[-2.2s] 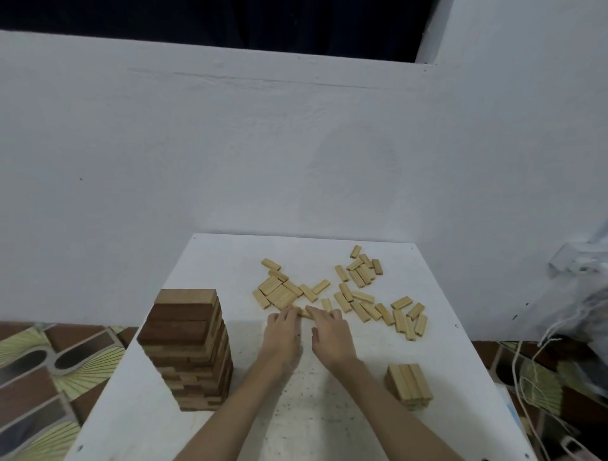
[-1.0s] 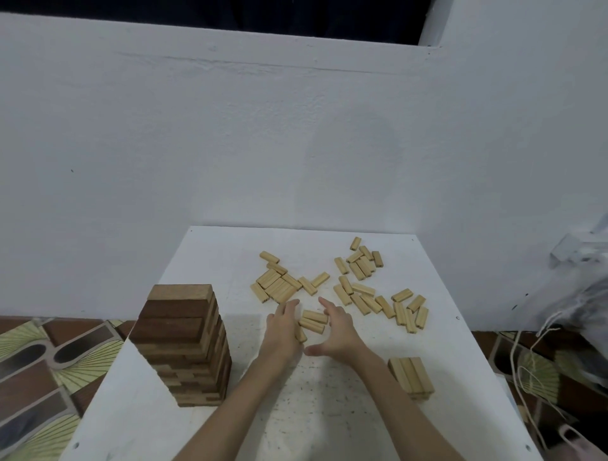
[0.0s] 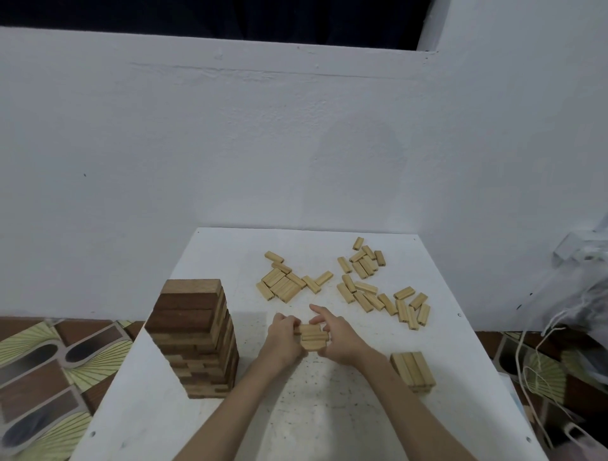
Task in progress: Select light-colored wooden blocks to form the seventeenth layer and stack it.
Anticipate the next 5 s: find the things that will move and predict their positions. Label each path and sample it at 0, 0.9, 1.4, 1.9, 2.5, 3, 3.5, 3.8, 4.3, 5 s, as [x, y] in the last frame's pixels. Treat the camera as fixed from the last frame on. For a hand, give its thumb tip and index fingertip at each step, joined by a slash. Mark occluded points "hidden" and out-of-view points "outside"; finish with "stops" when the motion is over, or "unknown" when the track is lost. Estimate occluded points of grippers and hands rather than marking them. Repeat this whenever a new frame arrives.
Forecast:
left hand: [308, 346]/[299, 319] [308, 356]/[301, 321] [315, 358]/[304, 319] [295, 343]/[296, 324] [304, 348]/[300, 325] [302, 353]/[298, 326] [301, 350]/[297, 327] [300, 346]/[297, 325] [296, 344]/[295, 327] [297, 337]/[296, 324]
right hand: [316, 349]/[310, 305] [335, 340]/[341, 317] [340, 346]/[340, 319] [326, 344]/[332, 320] [321, 345]/[331, 320] [331, 349]/[334, 321] [329, 348]/[333, 323] [326, 344]/[334, 323] [334, 336]/[340, 322] [333, 332]/[340, 319]

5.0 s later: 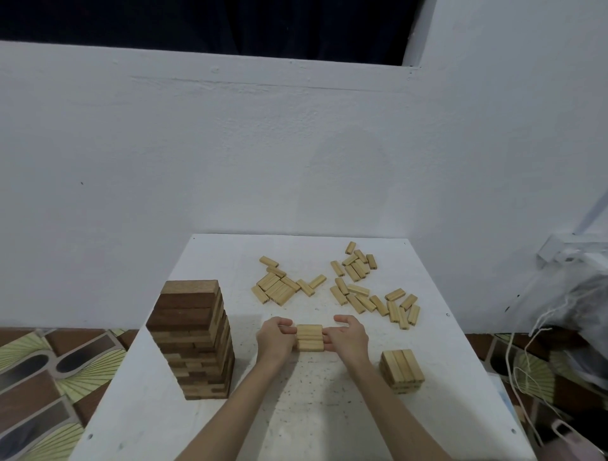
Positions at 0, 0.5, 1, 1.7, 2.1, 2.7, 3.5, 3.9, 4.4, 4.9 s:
row of three light wooden blocks: [310, 337] [346, 319] [398, 342] [405, 362] stops
left hand: [291, 338]/[291, 325] [326, 319]/[324, 308] [366, 337]/[370, 325] [372, 357]/[376, 345] [373, 357]/[378, 346] [377, 339]/[363, 310] [407, 393]/[391, 322] [410, 390]/[392, 323] [376, 293]/[360, 325] [381, 302]/[374, 334]
right hand: [327, 332]/[333, 320] [369, 313]/[370, 299] [429, 331]/[426, 319] [433, 337]/[430, 334] [435, 338]/[430, 334] [448, 336]/[435, 311] [414, 393]/[391, 317] [414, 392]/[391, 318] [418, 310]/[428, 317] [413, 296]/[410, 316]

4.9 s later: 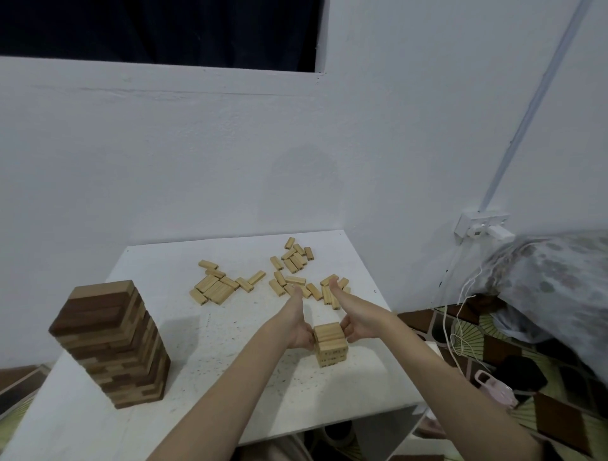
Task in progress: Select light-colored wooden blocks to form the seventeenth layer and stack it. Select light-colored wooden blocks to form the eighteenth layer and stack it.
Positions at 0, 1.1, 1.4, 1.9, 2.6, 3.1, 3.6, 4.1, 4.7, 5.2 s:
left hand: [302, 284]/[303, 315] [309, 290]/[317, 317] [293, 291]/[304, 322] [296, 300]/[330, 332] [311, 363]/[291, 327] [328, 367]/[312, 331] [328, 364]/[314, 333] [328, 364]/[314, 332] [282, 336]/[284, 317] [203, 317]/[208, 308]
right hand: [330, 275]/[337, 296] [329, 282]/[333, 303] [336, 278]/[345, 298] [341, 283]/[338, 312] [369, 355]/[356, 323] [346, 364]/[337, 329] [343, 362]/[336, 330] [343, 361]/[337, 330] [363, 326]/[350, 313] [263, 301]/[254, 298]

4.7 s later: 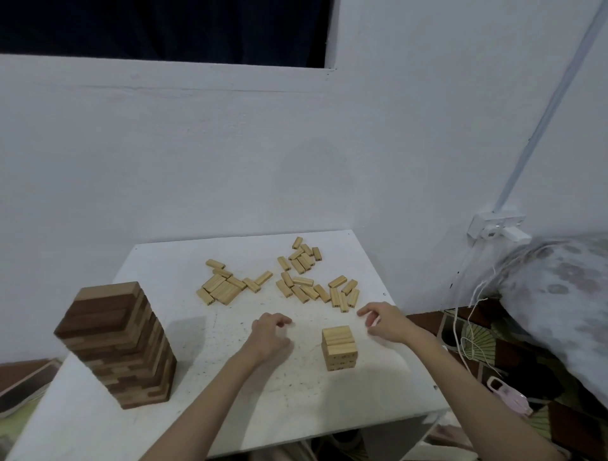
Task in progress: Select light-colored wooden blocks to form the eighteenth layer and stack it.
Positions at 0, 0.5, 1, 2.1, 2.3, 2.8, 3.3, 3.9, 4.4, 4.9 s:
row of three light wooden blocks: [225, 292] [225, 292] [225, 290] [256, 333] [255, 333] [256, 333] [256, 334] [258, 334] stops
left hand: [289, 339]/[290, 319] [210, 317]/[215, 308] [220, 301]/[217, 286] [248, 344]/[252, 333] [251, 348]/[242, 318] [254, 350]/[243, 316] [252, 351]/[241, 322] [239, 333]/[241, 312] [236, 342]/[232, 320] [261, 353]/[251, 325]
right hand: [372, 329]/[359, 317] [269, 302]/[261, 299] [238, 298]/[226, 284] [272, 346]/[255, 335] [276, 341]/[266, 317] [272, 336]/[270, 309] [277, 336]/[275, 311] [279, 340]/[290, 326] [284, 329]/[281, 311] [276, 351]/[267, 321]

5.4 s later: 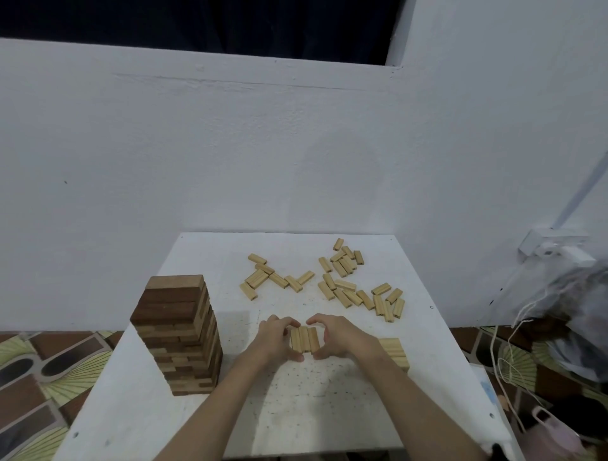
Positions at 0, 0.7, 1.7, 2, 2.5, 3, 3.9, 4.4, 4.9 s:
row of three light wooden blocks: [304, 339] [305, 339] [343, 310] [379, 315] [394, 339] [390, 346] stops
left hand: [305, 355]/[301, 323] [310, 355]/[303, 324] [349, 326]/[339, 294] [384, 333]/[373, 298] [406, 355]/[387, 319] [400, 363]/[382, 327] [402, 344]/[365, 308] [358, 301]/[364, 336] [374, 303]/[390, 340]
right hand: [315, 356]/[307, 321] [311, 355]/[305, 325] [347, 328]/[339, 295] [384, 335]/[372, 300] [400, 358]/[386, 321] [397, 362]/[383, 328] [403, 348]/[395, 311] [400, 292]/[402, 314] [392, 295]/[387, 315]

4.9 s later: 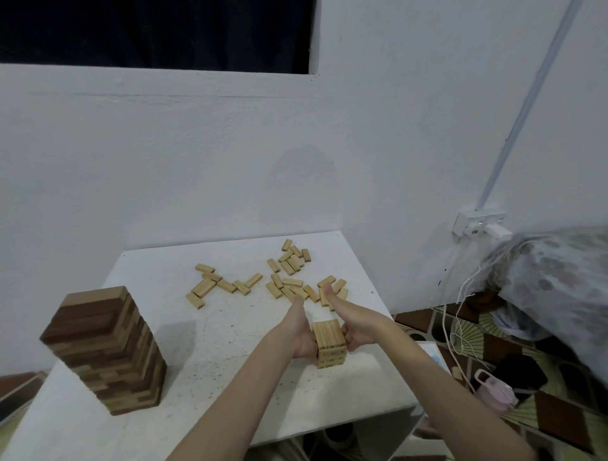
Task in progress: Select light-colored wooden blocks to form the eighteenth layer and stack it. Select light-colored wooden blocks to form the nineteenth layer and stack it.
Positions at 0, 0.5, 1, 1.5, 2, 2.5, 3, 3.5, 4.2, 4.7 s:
bunch of loose light wooden blocks: [217, 283] [217, 283] [217, 283] [217, 283] [217, 283] [217, 283] [217, 283] [220, 281] [222, 283] [226, 305]
bunch of loose light wooden blocks: [308, 291] [308, 291] [308, 291] [308, 291] [308, 291] [308, 291] [308, 291] [291, 290] [278, 299] [273, 326]
bunch of loose light wooden blocks: [290, 259] [290, 259] [290, 259] [290, 259] [290, 259] [290, 259] [290, 259] [290, 259] [288, 261] [256, 283]
left hand: [305, 293]/[327, 326] [326, 359]/[309, 310] [335, 353]/[318, 326] [339, 350]/[308, 308] [293, 302]/[310, 338] [295, 298]/[309, 334] [232, 287]/[220, 284] [227, 276]/[209, 270] [252, 271]/[228, 262] [241, 300]/[235, 283]
right hand: [322, 283]/[327, 304] [341, 342]/[330, 303] [329, 351]/[325, 324] [336, 354]/[329, 302] [340, 289]/[345, 322] [337, 284]/[343, 315] [320, 282]/[341, 273] [289, 282]/[298, 265] [274, 256]/[286, 245] [248, 285]/[256, 271]

